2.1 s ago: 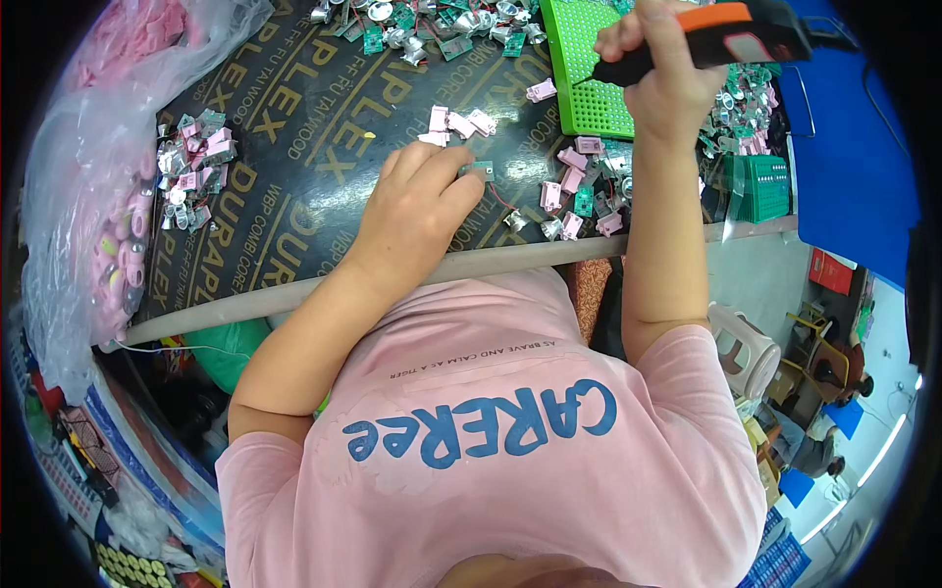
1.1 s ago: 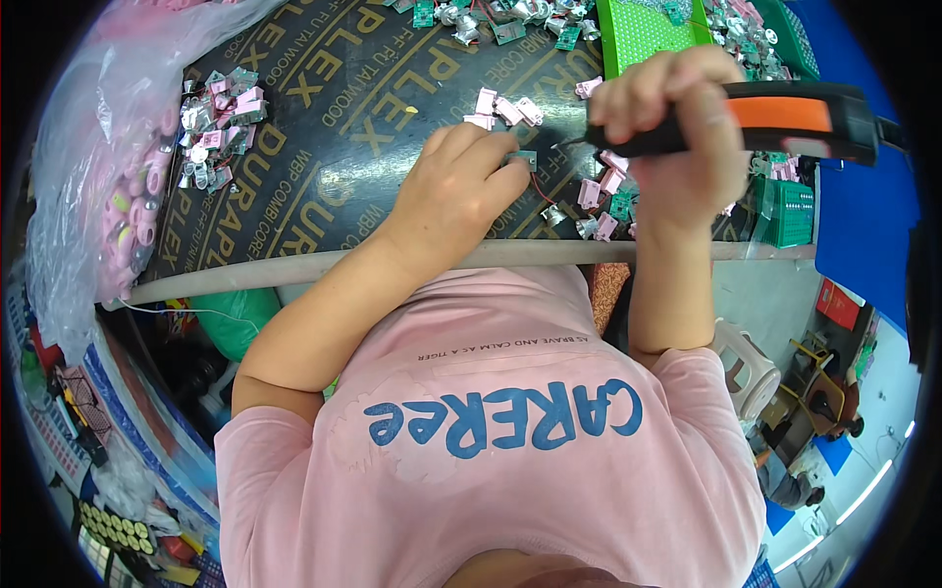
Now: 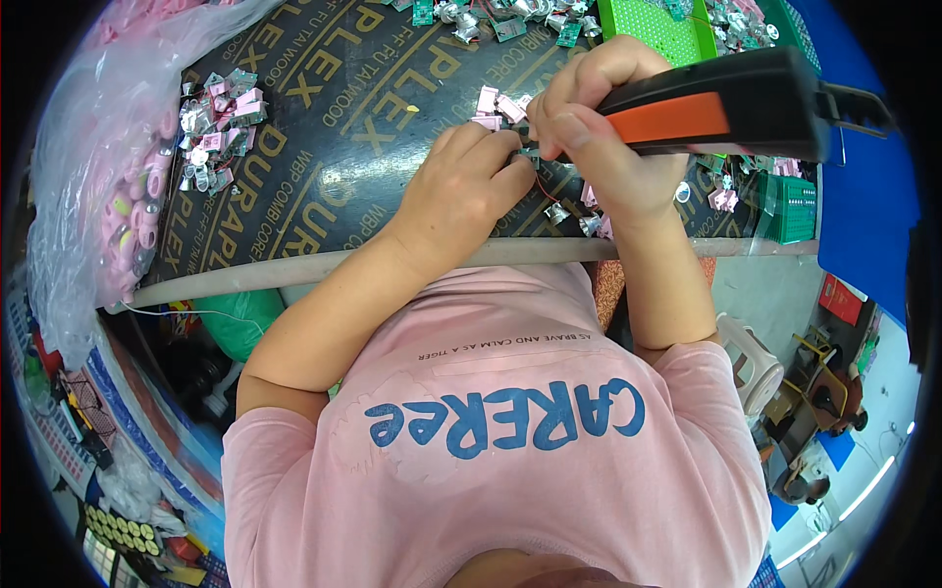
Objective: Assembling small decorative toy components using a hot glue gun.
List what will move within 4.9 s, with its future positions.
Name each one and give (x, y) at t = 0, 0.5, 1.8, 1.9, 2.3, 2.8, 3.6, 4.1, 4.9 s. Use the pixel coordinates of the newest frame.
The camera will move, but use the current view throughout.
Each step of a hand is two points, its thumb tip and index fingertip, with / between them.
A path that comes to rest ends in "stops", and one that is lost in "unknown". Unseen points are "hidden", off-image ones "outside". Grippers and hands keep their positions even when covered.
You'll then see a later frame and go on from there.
black and orange electric screwdriver: (684, 112) (770, 110) (761, 119) (744, 116) (702, 102) (692, 110) (755, 138) stops
green circuit board with wired reflector on a pink housing: (527, 154) (525, 163) (520, 156) (518, 157) (523, 156) (526, 157) (212, 89) hidden hidden
left hand: (516, 188)/(522, 173) (498, 180)/(519, 158) (506, 189)/(520, 171) (506, 189)/(520, 170) (512, 195)/(522, 171) (518, 193)/(520, 180) (226, 73)/(209, 57) (418, 18)/(428, 3) (479, 163)/(480, 137)
right hand: (542, 112)/(580, 109) (717, 83)/(696, 78) (780, 92)/(733, 79) (754, 92)/(708, 80) (609, 95)/(610, 92) (558, 98)/(586, 101) (639, 84)/(679, 80) (506, 137)/(490, 95) (512, 85)/(491, 77)

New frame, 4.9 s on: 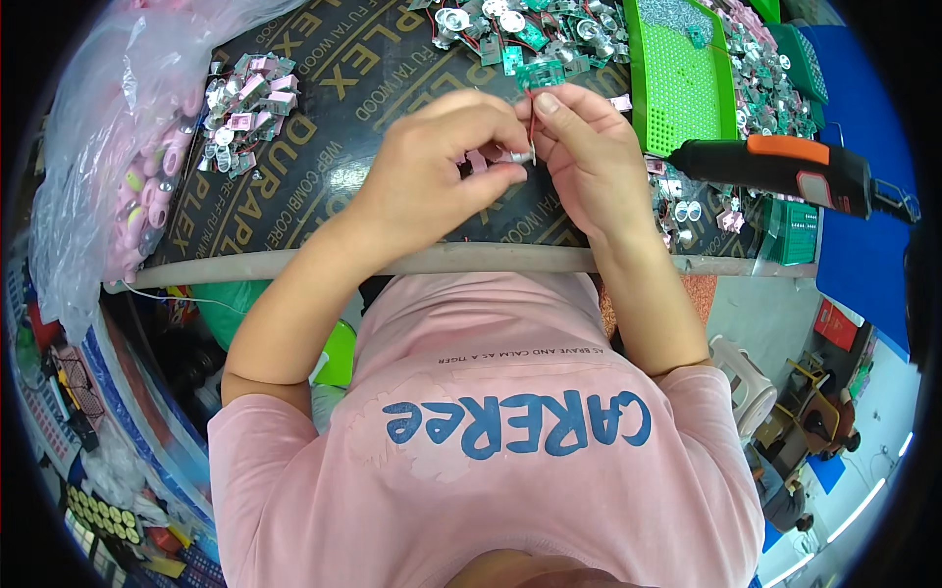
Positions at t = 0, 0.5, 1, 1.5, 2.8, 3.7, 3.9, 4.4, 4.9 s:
black and orange electric screwdriver: (771, 168) (771, 168) (771, 168) (771, 168) (771, 168) (795, 115) (768, 82) (764, 78) (799, 126)
green circuit board with wired reflector: (540, 75) (523, 145) (526, 188) (532, 183) (506, 176) (556, 173) stops
small pink plastic housing: hidden hidden (486, 190) (507, 182) hidden hidden hidden hidden hidden
left hand: (512, 168)/(516, 143) (514, 156)/(500, 133) (489, 203)/(496, 170) (495, 191)/(506, 170) (488, 203)/(504, 179) (538, 196)/(555, 179) stops
right hand: (548, 97)/(528, 87) (548, 167)/(545, 137) (535, 200)/(529, 173) (542, 198)/(540, 169) (519, 194)/(513, 171) (750, 72)/(746, 74) (709, 38)/(721, 57) (722, 45)/(727, 58) (789, 95)/(766, 91)

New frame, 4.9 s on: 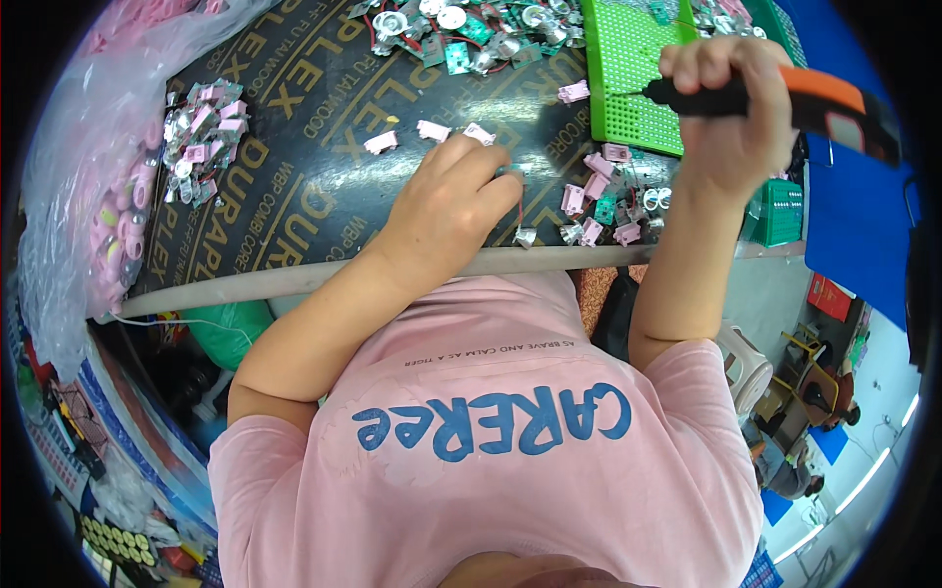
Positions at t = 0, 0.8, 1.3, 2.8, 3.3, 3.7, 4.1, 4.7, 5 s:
black and orange electric screwdriver: (773, 103) (680, 131) (662, 127) (763, 126) (731, 172) (711, 174) (683, 156) (678, 149) (665, 147)
left hand: (499, 199)/(513, 181) (504, 205)/(510, 186) (498, 207)/(506, 191) (507, 205)/(518, 176) (516, 191)/(512, 175) (505, 204)/(507, 178) (502, 213)/(513, 192) (519, 212)/(513, 204) (519, 210)/(512, 206)
right hand: (759, 69)/(733, 66) (537, 138)/(576, 111) (529, 161)/(569, 132) (783, 102)/(739, 83) (745, 178)/(701, 139) (643, 156)/(659, 138) (564, 142)/(607, 127) (546, 147)/(589, 124) (530, 153)/(571, 126)

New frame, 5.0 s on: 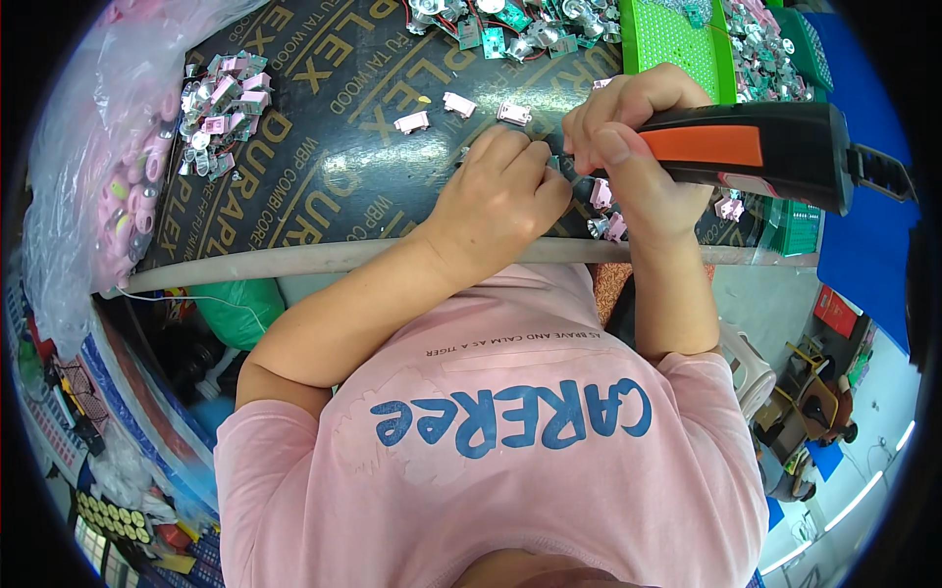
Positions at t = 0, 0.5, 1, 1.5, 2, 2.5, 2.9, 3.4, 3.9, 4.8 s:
black and orange electric screwdriver: (709, 150) (774, 135) (776, 211) stops
green circuit board with wired reflector: (556, 163) (494, 170) hidden hidden hidden hidden hidden hidden hidden hidden
green circuit board with wired reflector: hidden hidden hidden (430, 21) (525, 135) (517, 175) (496, 161) (537, 159) (515, 166) (498, 164)
small pink plastic housing: (514, 113) (514, 113) (514, 113) (482, 162) hidden hidden hidden (484, 158) (485, 165) hidden
small pink plastic housing: (459, 104) (459, 104) (459, 104) (450, 139) hidden hidden hidden hidden hidden hidden
left hand: (548, 200)/(542, 195) (477, 169)/(478, 157) (367, 39)/outside (445, 49)/(443, 11) (461, 153)/(443, 108) (481, 180)/(472, 134) (494, 191)/(504, 138) (448, 160)/(466, 130) (474, 185)/(488, 147) (478, 180)/(495, 140)
right hand: (574, 143)/(616, 120) (709, 114)/(730, 80) (548, 244)/(554, 192) (468, 119)/(467, 85) (529, 106)/(490, 87) (509, 179)/(501, 151) (500, 193)/(523, 112) (543, 181)/(539, 140) (528, 182)/(521, 150) (519, 177)/(502, 152)

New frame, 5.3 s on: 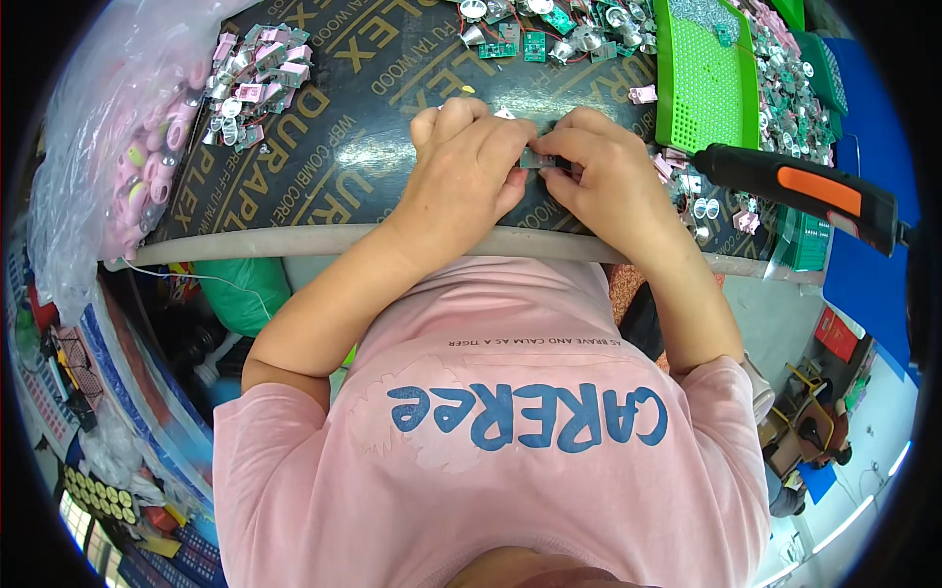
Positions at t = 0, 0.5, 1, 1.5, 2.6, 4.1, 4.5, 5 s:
black and orange electric screwdriver: (798, 188) (798, 188) (798, 193) (808, 159) (757, 161) (825, 178) (809, 171) (825, 193)
green circuit board with wired reflector: (533, 159) (537, 155) (543, 156) (577, 152) (583, 157) hidden (594, 133) (581, 158)
left hand: (513, 176)/(533, 141) (514, 182)/(529, 166) (524, 177)/(539, 167) (558, 176)/(573, 159) (560, 185)/(574, 168) (557, 175)/(578, 161) (568, 164)/(594, 145) (560, 178)/(576, 164)
right hand: (554, 170)/(541, 146) (614, 176)/(609, 150) (770, 190)/(789, 155) (778, 108)/(802, 117) (673, 106)/(739, 101) (801, 119)/(823, 130) (779, 115)/(796, 130) (808, 136)/(826, 147)

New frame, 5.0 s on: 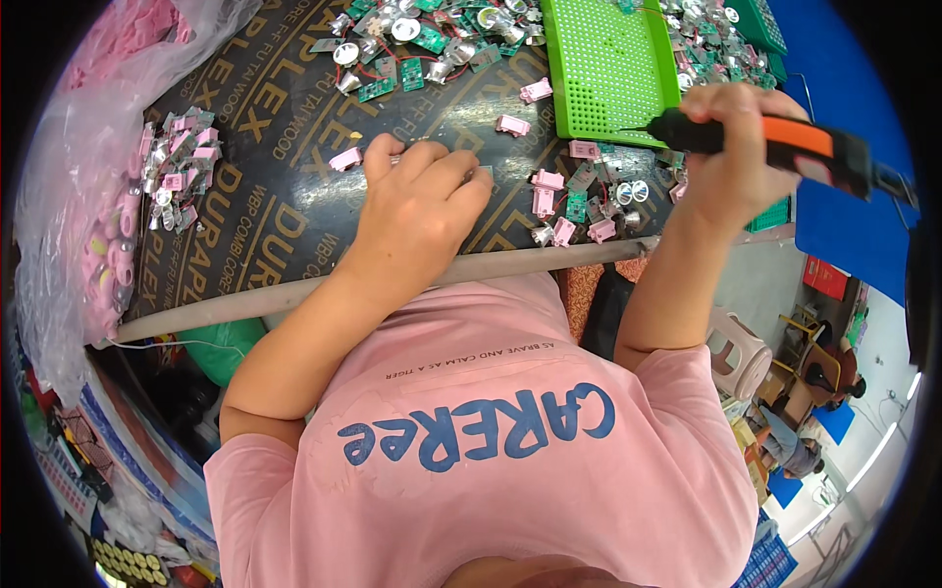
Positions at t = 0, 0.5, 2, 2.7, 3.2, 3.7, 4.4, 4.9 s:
black and orange electric screwdriver: (762, 143) (664, 134) (653, 133) (675, 118) stops
green circuit board with wired reflector: (377, 88) (377, 88) (377, 88) (377, 88) (388, 78) (408, 130) (472, 153) (458, 166)
small pink plastic housing: (346, 159) (346, 159) (346, 159) (346, 159) (386, 134) (380, 133) (372, 132) hidden
small pink plastic housing: (512, 126) (512, 126) (512, 126) (512, 126) (402, 183) (328, 231) stops
left hand: (465, 199)/(478, 181) (471, 202)/(483, 180) (471, 199)/(475, 181) (297, 155)/(294, 120) (379, 97)/(375, 81) (398, 118)/(401, 120) (362, 147)/(370, 116) (386, 162)/(402, 147)
right hand: (723, 85)/(750, 91) (561, 103)/(630, 74) (546, 139)/(593, 87) (504, 203)/(501, 166) (428, 160)/(404, 130) (392, 158)/(384, 65) (479, 170)/(448, 115) (472, 178)/(458, 152)

